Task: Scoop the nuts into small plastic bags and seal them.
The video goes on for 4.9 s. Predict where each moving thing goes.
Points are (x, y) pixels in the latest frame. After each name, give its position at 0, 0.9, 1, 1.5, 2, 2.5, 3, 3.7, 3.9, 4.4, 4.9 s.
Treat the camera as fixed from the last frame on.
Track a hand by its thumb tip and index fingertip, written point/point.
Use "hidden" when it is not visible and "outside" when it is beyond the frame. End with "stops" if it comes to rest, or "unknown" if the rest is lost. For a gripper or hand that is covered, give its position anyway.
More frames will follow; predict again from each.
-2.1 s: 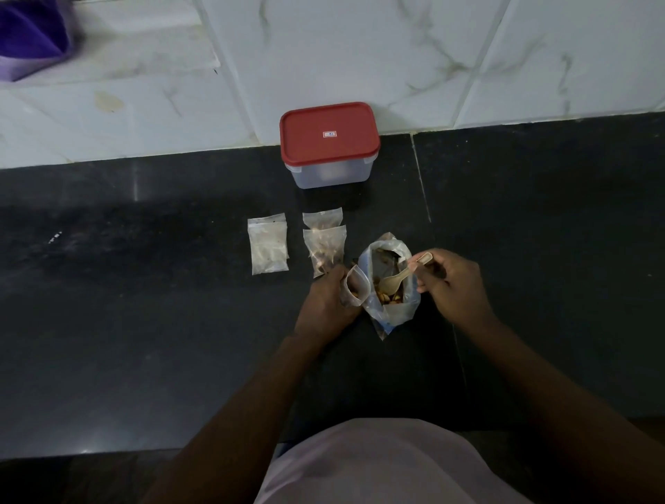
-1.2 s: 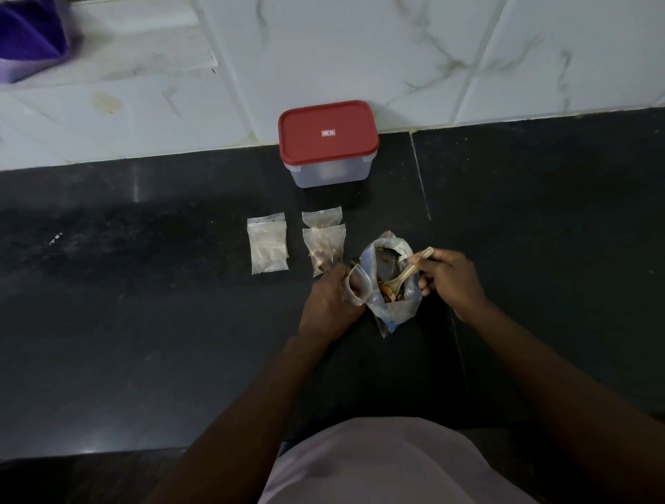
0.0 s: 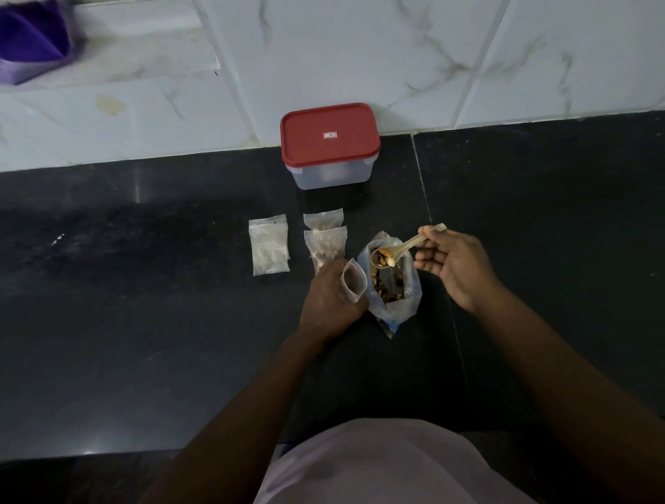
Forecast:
small wooden spoon: (409, 244) (378, 260) (375, 262) (413, 248) (408, 268) (406, 278) (412, 270) (395, 244) (387, 252) (383, 259) (414, 262)
left hand: (371, 295)/(359, 273) (370, 295)/(364, 272) (369, 295)/(364, 273) (365, 296)/(356, 276) (366, 310)/(359, 286) (373, 303)/(361, 287) (369, 303)/(360, 286) (374, 295)/(365, 268) (373, 293)/(366, 267) (371, 294)/(362, 268) (366, 294)/(357, 273)
right hand: (427, 230)/(415, 233) (389, 254)/(380, 247) (385, 263)/(375, 253) (429, 238)/(421, 233) (421, 256)/(413, 255) (408, 267)/(404, 273) (424, 255)/(416, 260) (412, 231)/(401, 232) (402, 241)/(394, 238) (401, 255)/(394, 245) (427, 252)/(425, 248)

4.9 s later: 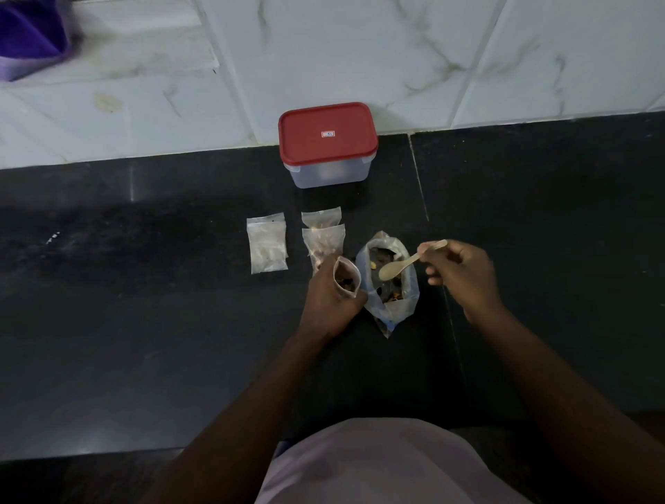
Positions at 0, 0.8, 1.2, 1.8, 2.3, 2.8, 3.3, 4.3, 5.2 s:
small clear zip bag: (347, 277) (346, 270) (338, 285) (310, 288) (307, 290) (315, 278) (313, 265) stops
small clear zip bag: (267, 245) (267, 245) (267, 245) (267, 245) (267, 245) (267, 245) (267, 245) (269, 235) (309, 240)
left hand: (365, 292)/(356, 271) (379, 287)/(343, 269) (338, 272)/(340, 266) (315, 267)/(321, 274) (309, 275)/(318, 277) (311, 268)/(315, 266) (308, 249)/(309, 245) (291, 249)/(242, 229) (328, 264)/(303, 210)
right hand: (425, 250)/(423, 246) (351, 288)/(356, 271) (361, 268)/(361, 264) (336, 273)/(339, 259) (331, 272)/(332, 269) (338, 261)/(339, 259) (340, 244)/(338, 242) (301, 225)/(294, 220) (320, 233)/(314, 220)

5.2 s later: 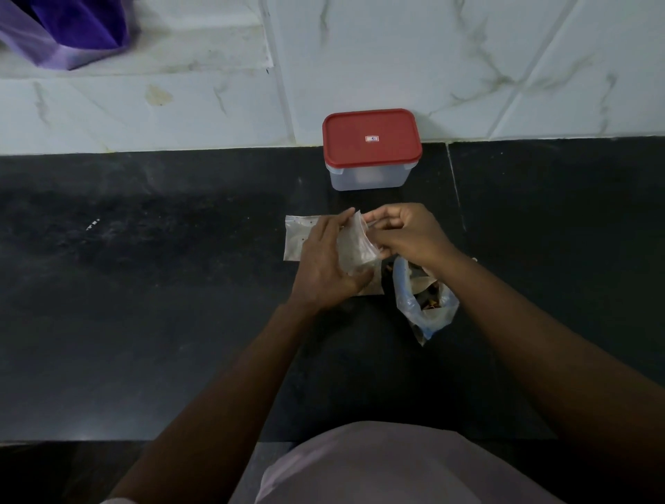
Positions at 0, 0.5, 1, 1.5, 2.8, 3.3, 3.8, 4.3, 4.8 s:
small wooden spoon: (428, 281) (428, 281) (428, 281) (428, 281) (446, 270) (441, 273) (436, 275) (435, 272) (438, 278)
small clear zip bag: (356, 242) (401, 258) (419, 266) (423, 263) (402, 262) (411, 261) (406, 268) stops
left hand: (373, 267)/(351, 213) (414, 273)/(404, 233) (435, 277)/(427, 242) (430, 273)/(422, 249) (428, 272)/(400, 258) (425, 277)/(414, 263) (419, 286)/(418, 268) (425, 286)/(419, 264) (417, 288)/(413, 262)
right hand: (368, 236)/(362, 223) (420, 247)/(425, 240) (424, 264)/(422, 272) (439, 264)/(438, 262) (456, 276)/(452, 263) (449, 286)/(450, 278) (441, 283)/(444, 282) (437, 274)/(443, 276) (441, 286)/(443, 279)

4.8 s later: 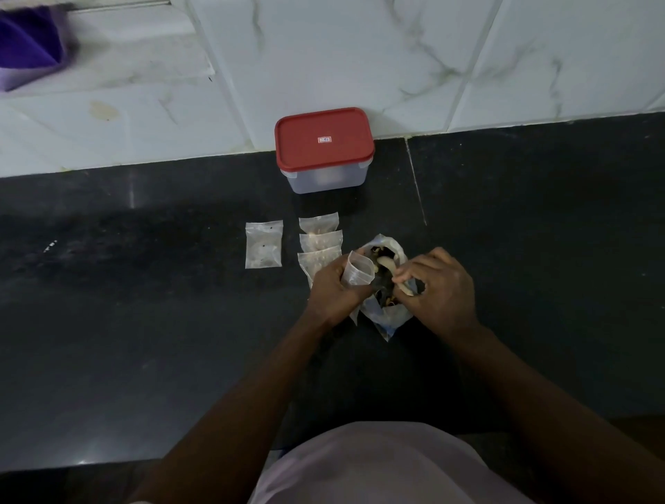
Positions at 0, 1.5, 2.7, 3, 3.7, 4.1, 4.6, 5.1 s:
small wooden spoon: (396, 275) (395, 263) (404, 263) (395, 266) (407, 264) (405, 263) (415, 259) (412, 259)
right hand: (397, 284)/(398, 277) (396, 276)/(398, 267) (401, 266)/(405, 261) (398, 277)/(398, 269) (410, 268)/(415, 264) (402, 268)/(402, 263) (413, 264)/(416, 259) (414, 264)/(418, 259)

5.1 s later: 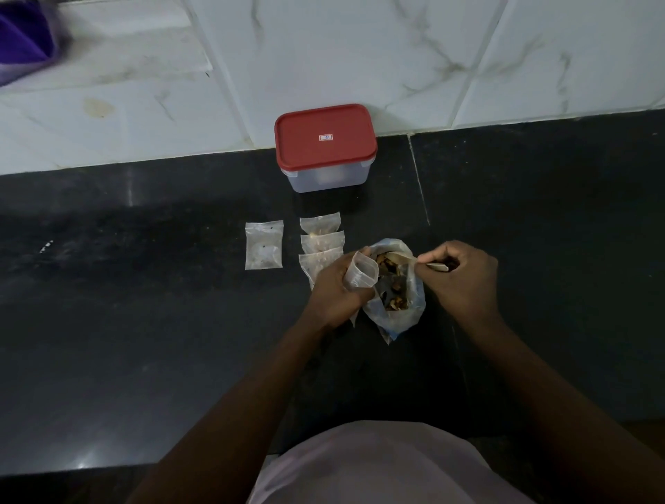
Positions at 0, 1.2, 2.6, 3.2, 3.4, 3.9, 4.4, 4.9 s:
left hand: (374, 289)/(367, 252) (374, 291)/(374, 262) (374, 292)/(371, 260) (379, 285)/(369, 255) (370, 282)/(363, 248) (374, 285)/(365, 261) (376, 285)/(367, 265) (368, 283)/(365, 267)
right hand: (418, 267)/(422, 262) (412, 266)/(419, 265) (411, 266)/(414, 263) (421, 278)/(419, 272) (425, 278)/(423, 272) (414, 268)/(420, 266) (411, 269)/(415, 266) (416, 272)/(416, 270)

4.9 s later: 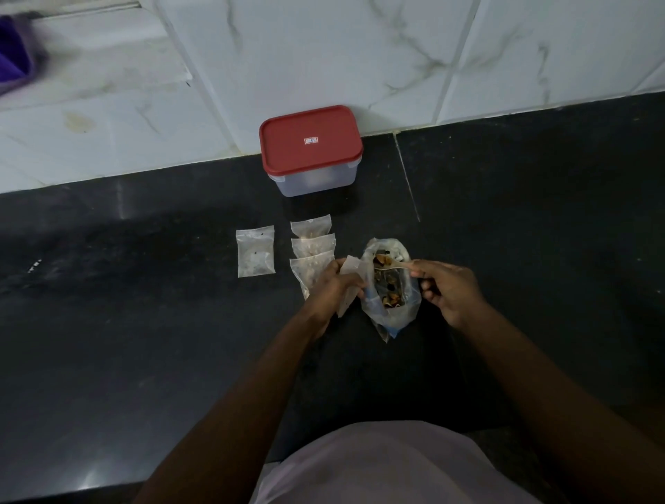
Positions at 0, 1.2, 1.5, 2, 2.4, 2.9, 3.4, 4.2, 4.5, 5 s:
small wooden spoon: (400, 267) (387, 270) (387, 276) (418, 256) (403, 267) (389, 261) (393, 273) (401, 267) (397, 277) (400, 280)
small clear zip bag: (349, 281) (359, 279) (359, 283) (346, 290) (347, 257) stops
blue and white plastic bag of nuts: (391, 289) (387, 292) (387, 292) (387, 292) (387, 292) (381, 290) (380, 289) (379, 296) stops
left hand: (361, 284)/(357, 267) (373, 291)/(367, 257) (373, 293)/(368, 262) (368, 303)/(356, 277) (371, 265)/(351, 255) (366, 269)/(348, 257) (361, 267)/(348, 258) (368, 259)/(349, 259) stops
right hand: (409, 269)/(409, 267) (389, 279)/(387, 265) (391, 284)/(388, 271) (422, 257)/(426, 248) (402, 272)/(406, 269) (387, 265)/(392, 266) (394, 278)/(399, 275) (402, 275)/(408, 272) (398, 285)/(401, 280) (401, 287)/(406, 283)

